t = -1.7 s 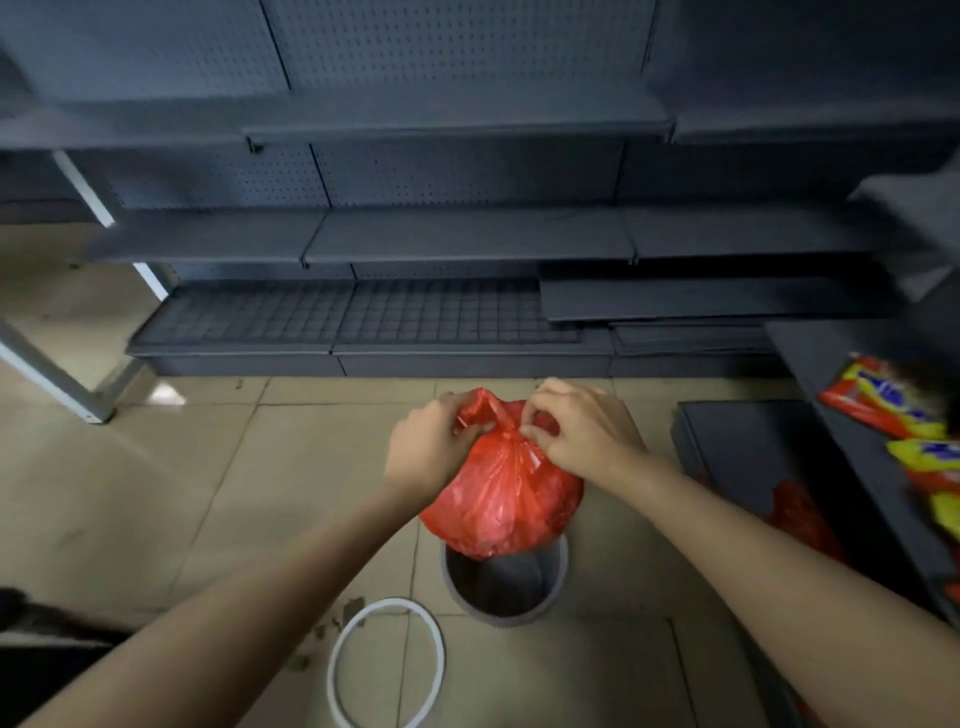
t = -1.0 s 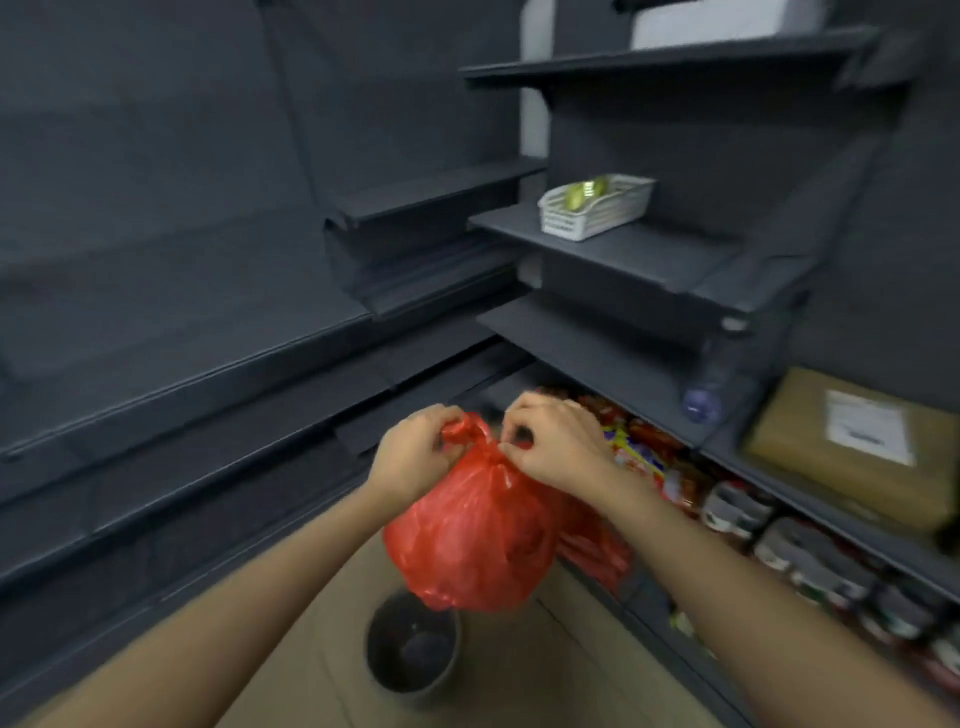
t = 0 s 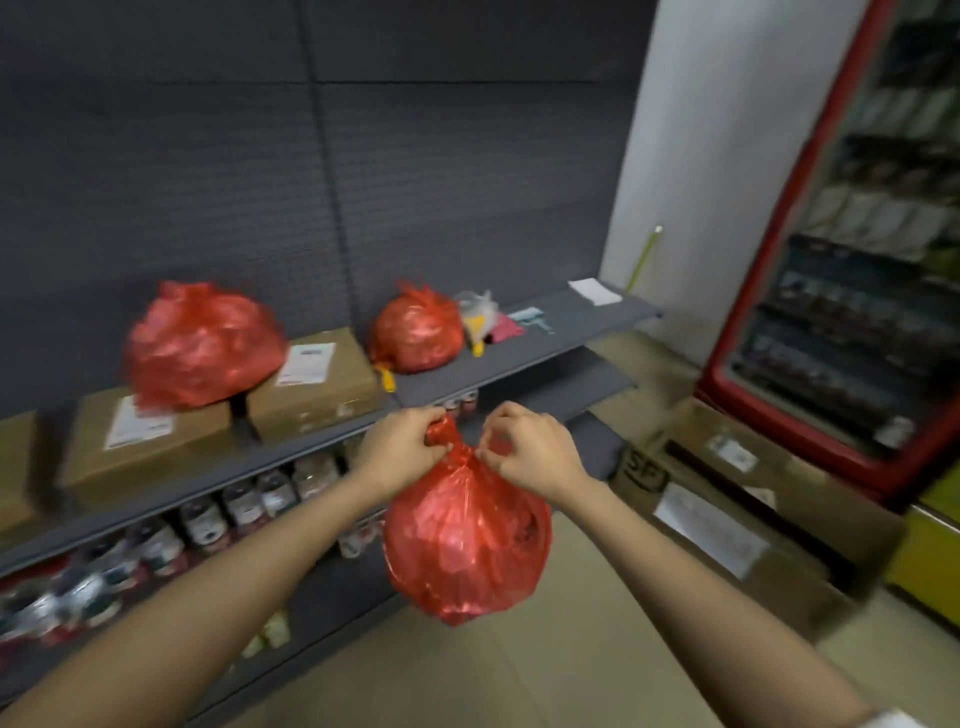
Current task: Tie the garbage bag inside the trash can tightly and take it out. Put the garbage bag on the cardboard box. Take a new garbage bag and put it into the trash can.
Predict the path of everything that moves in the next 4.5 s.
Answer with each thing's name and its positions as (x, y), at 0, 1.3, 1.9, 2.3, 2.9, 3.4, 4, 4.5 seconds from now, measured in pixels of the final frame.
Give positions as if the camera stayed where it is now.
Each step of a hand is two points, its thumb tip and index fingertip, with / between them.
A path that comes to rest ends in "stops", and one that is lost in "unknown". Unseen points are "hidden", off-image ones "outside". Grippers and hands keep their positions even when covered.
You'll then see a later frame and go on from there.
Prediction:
filled red garbage bag: (466, 533) (826, 357) (824, 372) hidden hidden hidden hidden hidden
left hand: (452, 445)/(447, 433) (842, 310)/(847, 303) (951, 372)/(956, 375) outside outside unknown
right hand: (477, 451)/(485, 449) (875, 321)/(874, 325) outside (941, 656)/outside outside unknown

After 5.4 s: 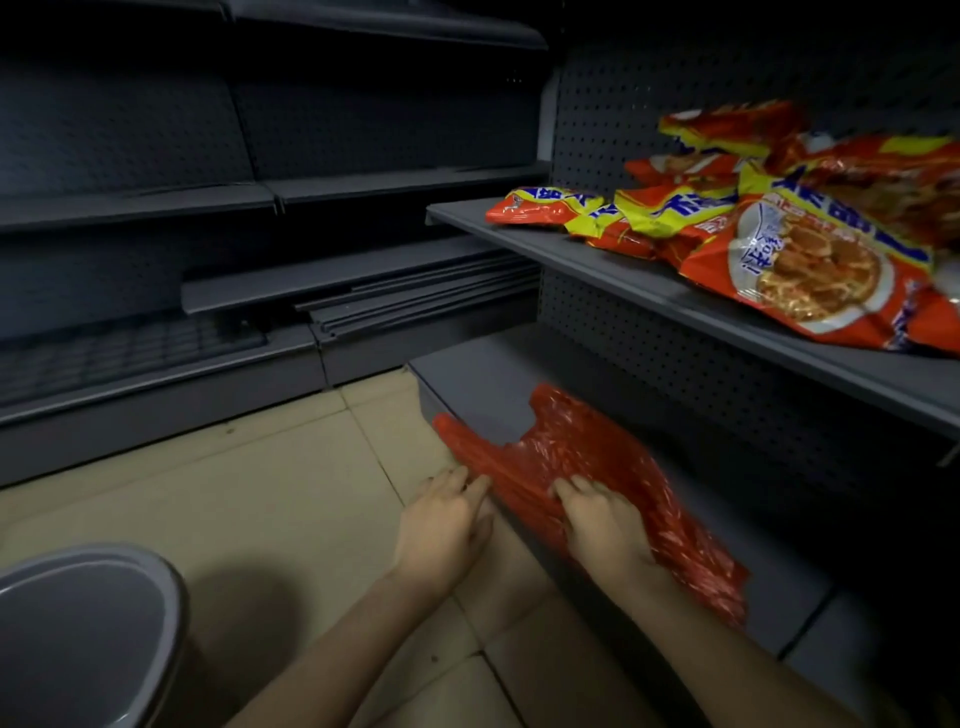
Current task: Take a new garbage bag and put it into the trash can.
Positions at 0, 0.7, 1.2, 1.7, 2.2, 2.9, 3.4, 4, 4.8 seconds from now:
empty red plastic bag: (600, 473) (28, 482) outside outside outside outside outside outside outside
left hand: (484, 523)/(486, 497) outside outside outside outside outside outside outside outside
right hand: (568, 508)/(546, 485) (8, 467)/outside outside outside outside outside outside outside (49, 630)/(24, 609)

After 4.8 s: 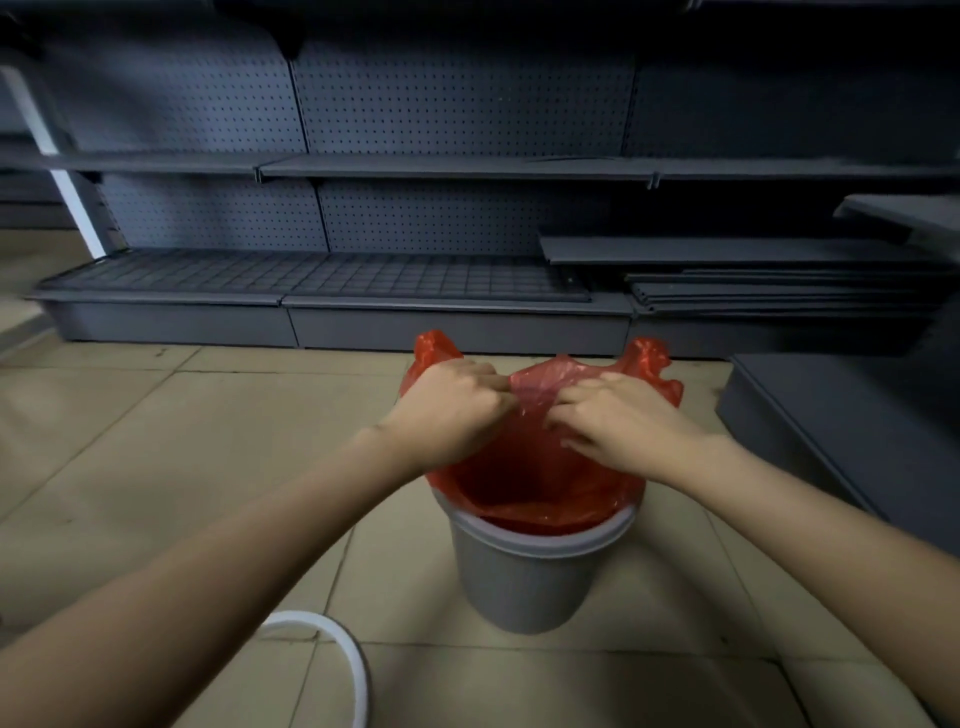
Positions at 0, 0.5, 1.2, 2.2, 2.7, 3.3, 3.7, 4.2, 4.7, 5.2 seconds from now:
empty red plastic bag: (533, 450) (526, 441) (541, 475) (542, 463) (544, 486) (548, 481) (544, 484) (540, 488) (541, 493) (527, 480)
left hand: (502, 419)/(491, 424) (471, 430)/(471, 370) (457, 433)/(482, 386) (502, 535)/(510, 528) (485, 582)/(493, 581) (507, 547)/(513, 546) (499, 446)/(491, 436) (495, 459)/(491, 383) (490, 442)/(480, 380) (466, 442)/(443, 402)
right hand: (562, 444)/(548, 425) (554, 424)/(537, 363) (592, 438)/(566, 377) (585, 526)/(581, 522) (601, 596)/(597, 581) (598, 540)/(596, 547) (580, 447)/(565, 421) (562, 452)/(550, 392) (573, 439)/(565, 381) (579, 442)/(597, 398)

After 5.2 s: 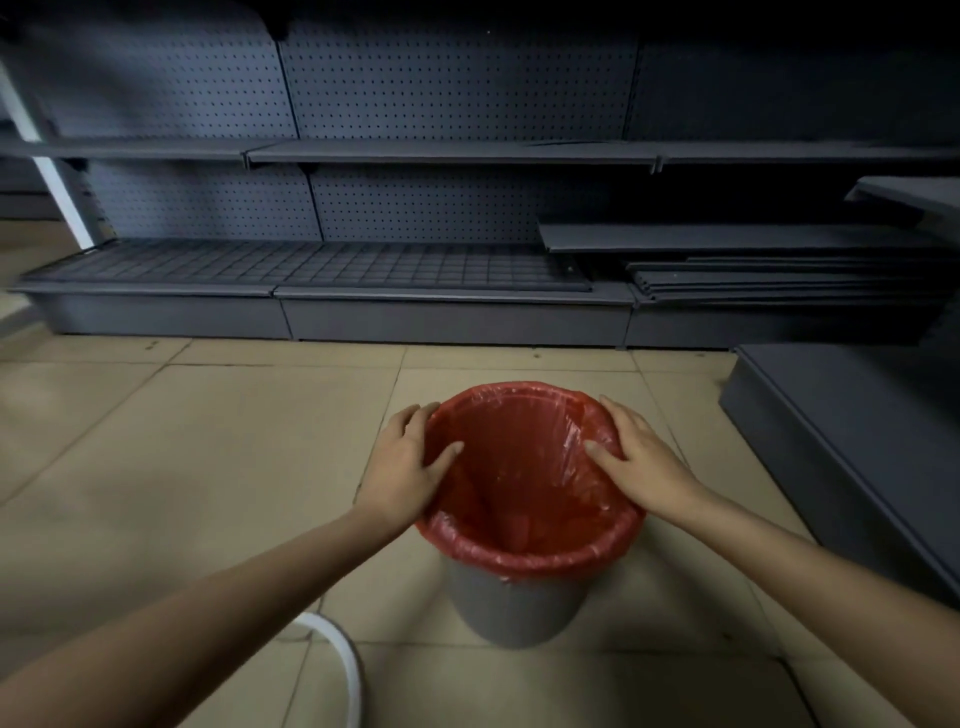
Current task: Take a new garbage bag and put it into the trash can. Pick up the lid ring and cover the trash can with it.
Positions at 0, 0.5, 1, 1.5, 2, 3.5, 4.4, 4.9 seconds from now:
white lid ring: (293, 687) (293, 687) (293, 687) (293, 687) (293, 687) (221, 632) (518, 438) (514, 460)
left hand: (460, 438)/(437, 396) (450, 467)/(431, 416) (495, 508)/(492, 466) (443, 529)/(448, 484) (207, 609)/(213, 553) (102, 652)/(94, 618) (417, 389)/(412, 373) (422, 418)/(419, 401)
right hand: (580, 437)/(599, 391) (594, 448)/(617, 416) (547, 510)/(535, 489) (535, 491)/(527, 480) (216, 577)/(236, 535) (308, 574)/(311, 529) (612, 413)/(604, 375) (600, 436)/(595, 405)

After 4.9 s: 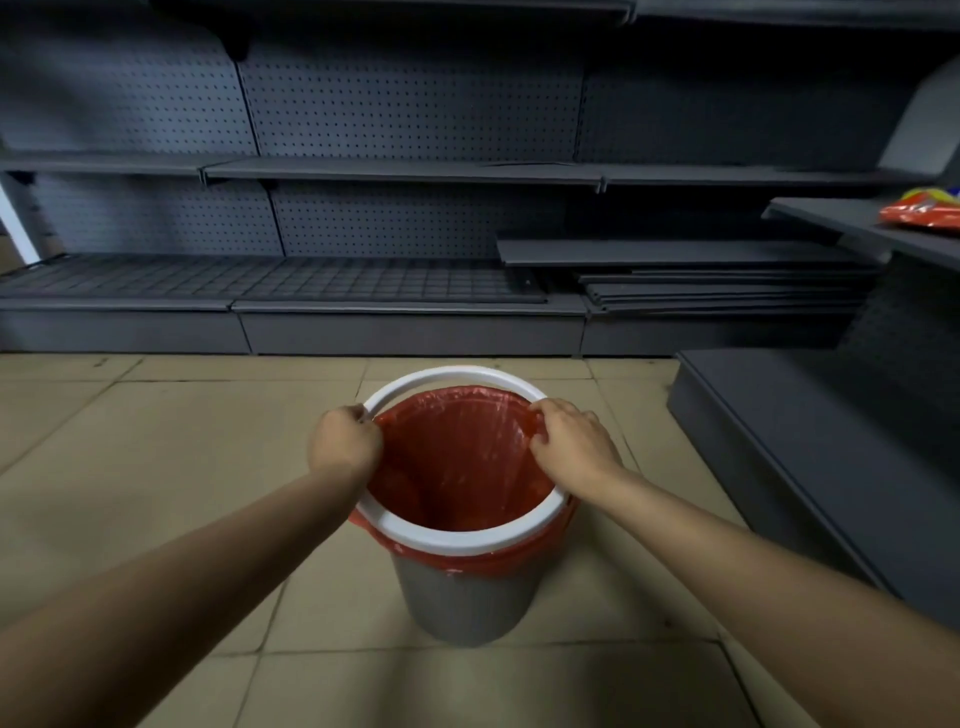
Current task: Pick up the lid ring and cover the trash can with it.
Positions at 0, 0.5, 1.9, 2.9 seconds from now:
gray trash can: (465, 590) (465, 590) (462, 578) (446, 577)
left hand: (368, 420)/(367, 405) (367, 467)/(368, 428) (427, 428)/(417, 377) (408, 452)/(374, 396)
right hand: (538, 433)/(535, 405) (543, 446)/(539, 426) (508, 451)/(496, 412) (477, 448)/(509, 393)

